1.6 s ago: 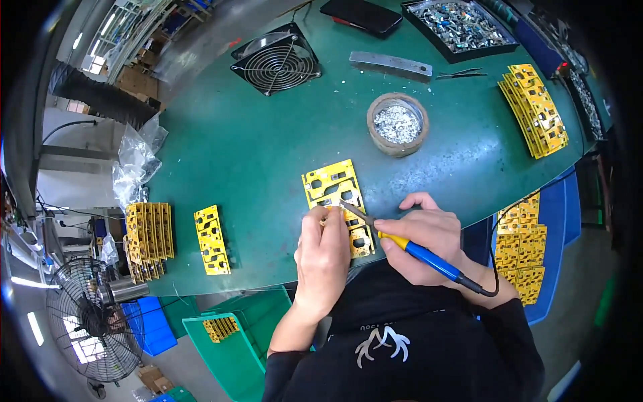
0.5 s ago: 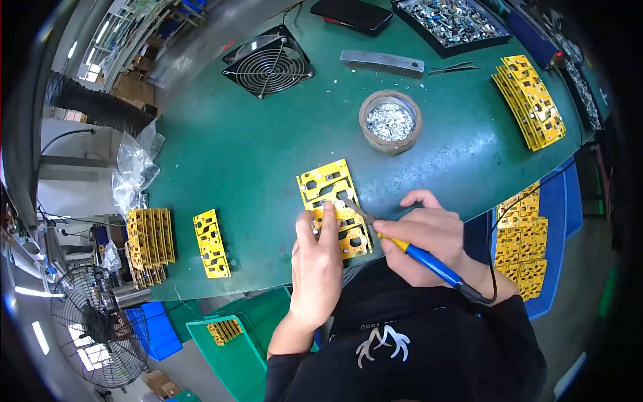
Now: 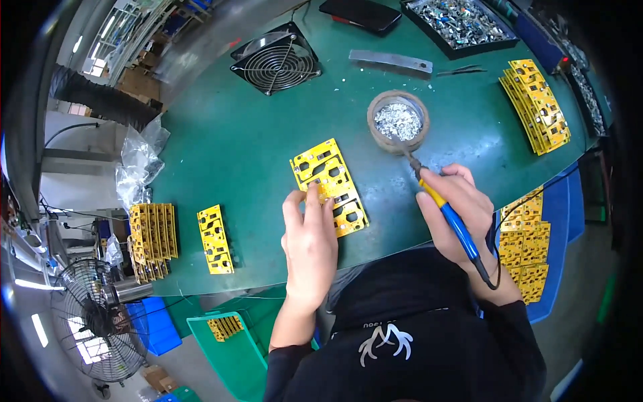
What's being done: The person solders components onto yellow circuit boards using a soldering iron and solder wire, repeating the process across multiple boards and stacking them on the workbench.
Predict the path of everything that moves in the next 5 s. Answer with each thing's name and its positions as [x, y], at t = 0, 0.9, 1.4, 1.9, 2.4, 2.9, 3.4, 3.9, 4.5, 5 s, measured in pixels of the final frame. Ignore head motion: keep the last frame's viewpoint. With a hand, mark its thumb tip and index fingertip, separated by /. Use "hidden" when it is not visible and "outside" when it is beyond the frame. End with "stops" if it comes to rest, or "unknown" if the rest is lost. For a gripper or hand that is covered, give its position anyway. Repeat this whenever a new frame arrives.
blue and yellow soldering iron: [443, 206] [417, 266] [415, 266] [413, 273] [448, 242] [454, 228] [445, 234] [441, 235] [458, 213] [430, 231]
yellow circuit board: [330, 188] [329, 187] [329, 187] [329, 187] [336, 197] [343, 202] [335, 212] [336, 211] [336, 214] [345, 209]
thin silver solder wire: [327, 230] [336, 234] [336, 235] [329, 237] hidden hidden hidden hidden hidden [323, 253]
left hand: [325, 208]/[317, 187] [346, 242]/[343, 231] [344, 243]/[343, 233] [329, 260]/[338, 226] [361, 248]/[362, 232] [330, 178]/[332, 164] [305, 227]/[310, 205] [323, 245]/[335, 215] [296, 215]/[295, 199] [332, 251]/[321, 251]
right hand: [421, 194]/[420, 174] [394, 257]/[390, 251] [390, 258]/[386, 252] [391, 266]/[385, 259] [423, 230]/[421, 218] [430, 216]/[431, 198] [423, 222]/[421, 207] [416, 224]/[415, 207] [434, 201]/[438, 182] [408, 227]/[410, 200]

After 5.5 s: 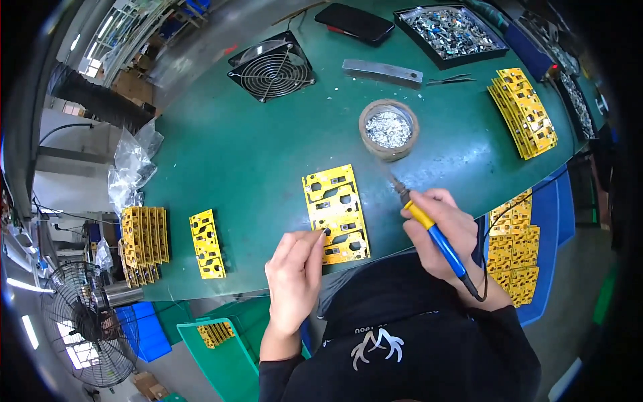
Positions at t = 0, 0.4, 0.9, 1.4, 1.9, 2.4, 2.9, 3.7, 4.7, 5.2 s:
blue and yellow soldering iron: [431, 228] [424, 237] [405, 250] [399, 254] [409, 255] [436, 204] [423, 259] [419, 261] [418, 264] [448, 238]
yellow circuit board: [336, 214] [336, 214] [336, 214] [336, 214] [336, 214] [330, 191] stops
thin silver solder wire: [320, 235] [326, 216] [324, 216] [320, 217] [315, 227] [327, 231] [340, 235] [338, 231] [332, 233] [330, 233]
left hand: [320, 241]/[318, 234] [336, 230]/[334, 215] [335, 226]/[334, 215] [334, 226]/[333, 211] [331, 234]/[332, 212] [325, 206]/[321, 190] [343, 244]/[343, 234] [346, 243]/[345, 232] [325, 259]/[341, 225] [328, 259]/[338, 225]
right hand: [402, 225]/[411, 194] [398, 230]/[401, 207] [381, 245]/[380, 230] [375, 247]/[376, 233] [385, 246]/[385, 233] [416, 198]/[420, 176] [399, 250]/[396, 243] [394, 254]/[391, 246] [397, 254]/[392, 248] [421, 225]/[421, 209]

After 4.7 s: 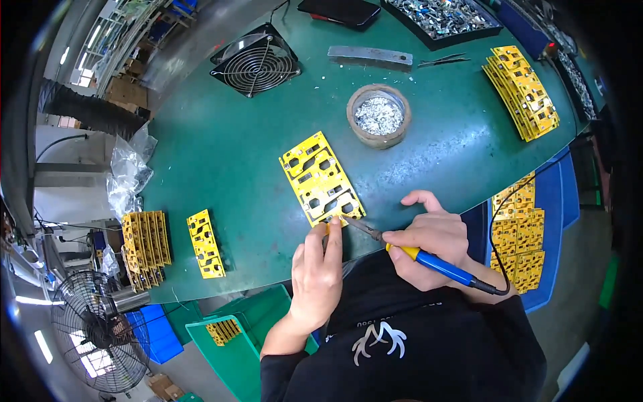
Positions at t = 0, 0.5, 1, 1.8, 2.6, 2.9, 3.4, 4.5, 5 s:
blue and yellow soldering iron: [417, 255] [447, 228] [392, 207] [522, 161] [539, 160] [393, 220] [402, 219] [415, 222] [421, 231]
yellow circuit board: [321, 181] [321, 181] [333, 197] [475, 112] [534, 87] stops
thin silver solder wire: [328, 226] [326, 226] [345, 243] [332, 233] [362, 225] [371, 231] [367, 235] [372, 237] [378, 258]
left hand: [323, 252]/[337, 218] [326, 252]/[333, 218] [350, 245]/[345, 239] [324, 244]/[329, 243] [351, 237]/[357, 234] [359, 242]/[369, 244] [349, 238]/[362, 234] [355, 246]/[370, 237] [352, 264]/[370, 255]
right hand: [394, 246]/[388, 240] [418, 214]/[416, 198] [369, 232]/[372, 191] [482, 171]/[515, 118] [502, 159]/[525, 122] [376, 240]/[368, 218] [380, 230]/[372, 212] [384, 228]/[390, 219] [386, 253]/[391, 236]

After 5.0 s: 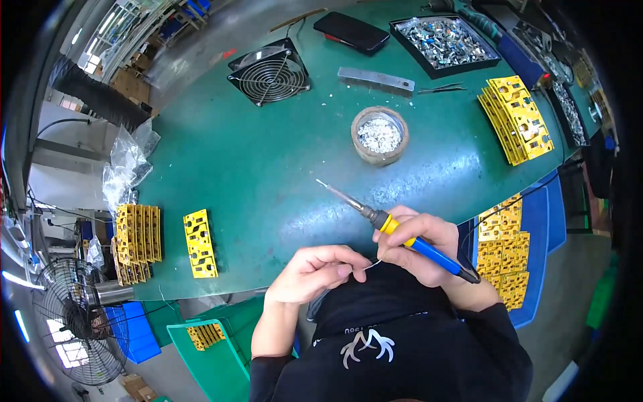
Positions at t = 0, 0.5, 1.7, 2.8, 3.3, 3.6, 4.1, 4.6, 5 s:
blue and yellow soldering iron: [412, 241] [414, 246] [407, 238] [407, 240] [411, 236] [406, 243] [405, 243] [403, 244] [421, 224]
thin silver solder wire: [371, 265] [373, 267] [371, 245] [365, 248] [367, 249] [369, 254] [365, 253] [368, 248] [334, 245]
left hand: [345, 271]/[362, 263] [350, 261]/[369, 257] [348, 262]/[362, 253] [344, 252]/[356, 244] [355, 261]/[358, 251] [364, 273]/[371, 268] [361, 268]/[358, 239] [358, 257]/[365, 256] [330, 252]/[331, 249]
right hand: [379, 260]/[384, 243] [379, 263]/[390, 248] [384, 243]/[381, 237] [385, 245]/[383, 240] [386, 240]/[388, 234] [380, 247]/[381, 239] [379, 246]/[381, 238] [379, 251]/[381, 238] [397, 221]/[399, 215]

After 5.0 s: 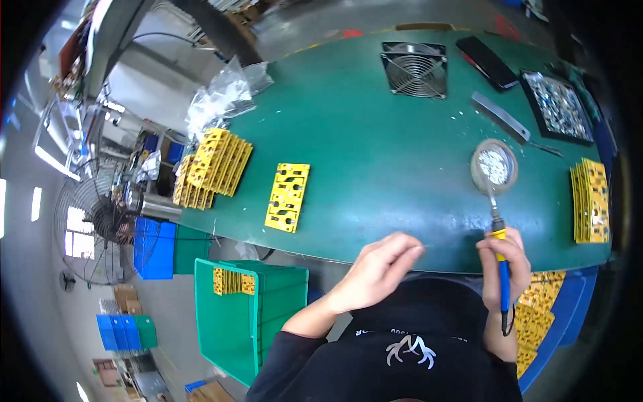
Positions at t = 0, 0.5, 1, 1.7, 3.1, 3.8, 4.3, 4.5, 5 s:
blue and yellow soldering iron: [501, 257] [507, 239] [477, 257] [449, 251] [474, 267] [467, 275] [466, 274] [464, 274] [461, 276]
yellow circuit board: [287, 197] [290, 195] [385, 206] [419, 211] [427, 219] stops
thin silver solder wire: [423, 246] hidden hidden [396, 211] [417, 221] [419, 218] [418, 219] [413, 217] [405, 223]
left hand: [417, 251]/[419, 249] [301, 217]/[268, 205] [393, 251]/[367, 219] [394, 216]/[394, 212] [421, 231]/[424, 223] [422, 230]/[425, 219] [422, 231]/[424, 220] [419, 232]/[421, 218] [407, 241]/[419, 211]
right hand: [482, 247]/[489, 242] [494, 234]/[495, 225] [459, 251]/[464, 237] [432, 256]/[441, 230] [454, 263]/[466, 241] [449, 264]/[463, 241] [450, 261]/[459, 243] [449, 263]/[457, 244] [448, 264]/[455, 246]

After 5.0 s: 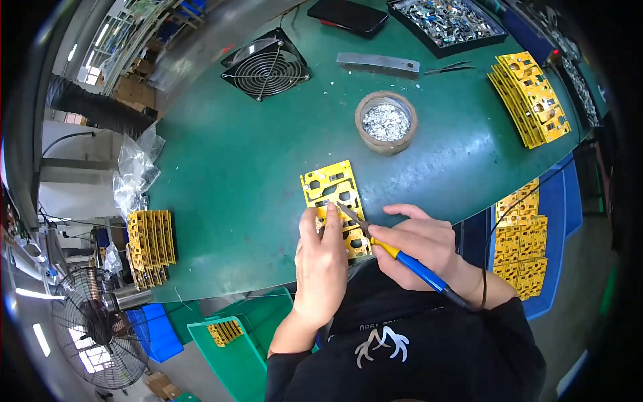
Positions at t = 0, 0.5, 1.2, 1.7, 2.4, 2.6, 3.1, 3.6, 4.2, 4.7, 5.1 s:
blue and yellow soldering iron: [398, 254] [415, 247] [425, 236] [397, 229] [395, 230] [395, 230] [389, 239] [396, 235] [396, 233] stops
yellow circuit board: [336, 210] [336, 210] [325, 189] [326, 194] [330, 204] [330, 205] [330, 204] [329, 201] [333, 201] stops
thin silver solder wire: [321, 223] [319, 226] [323, 235] [319, 226] [347, 248] [347, 249] [350, 249] [344, 247] [351, 249] stops
left hand: [334, 238]/[329, 205] [331, 240]/[328, 206] [336, 241]/[334, 229] [324, 226]/[316, 212] [352, 242]/[335, 238] [354, 243]/[337, 239] [356, 243]/[338, 243] [351, 241]/[335, 237] [357, 243]/[339, 241] stops
right hand: [380, 246]/[374, 229] [392, 236]/[389, 217] [399, 229]/[399, 206] [373, 229]/[372, 216] [377, 231]/[373, 218] [377, 231]/[373, 219] [378, 237]/[368, 227] [378, 229]/[373, 221] stops

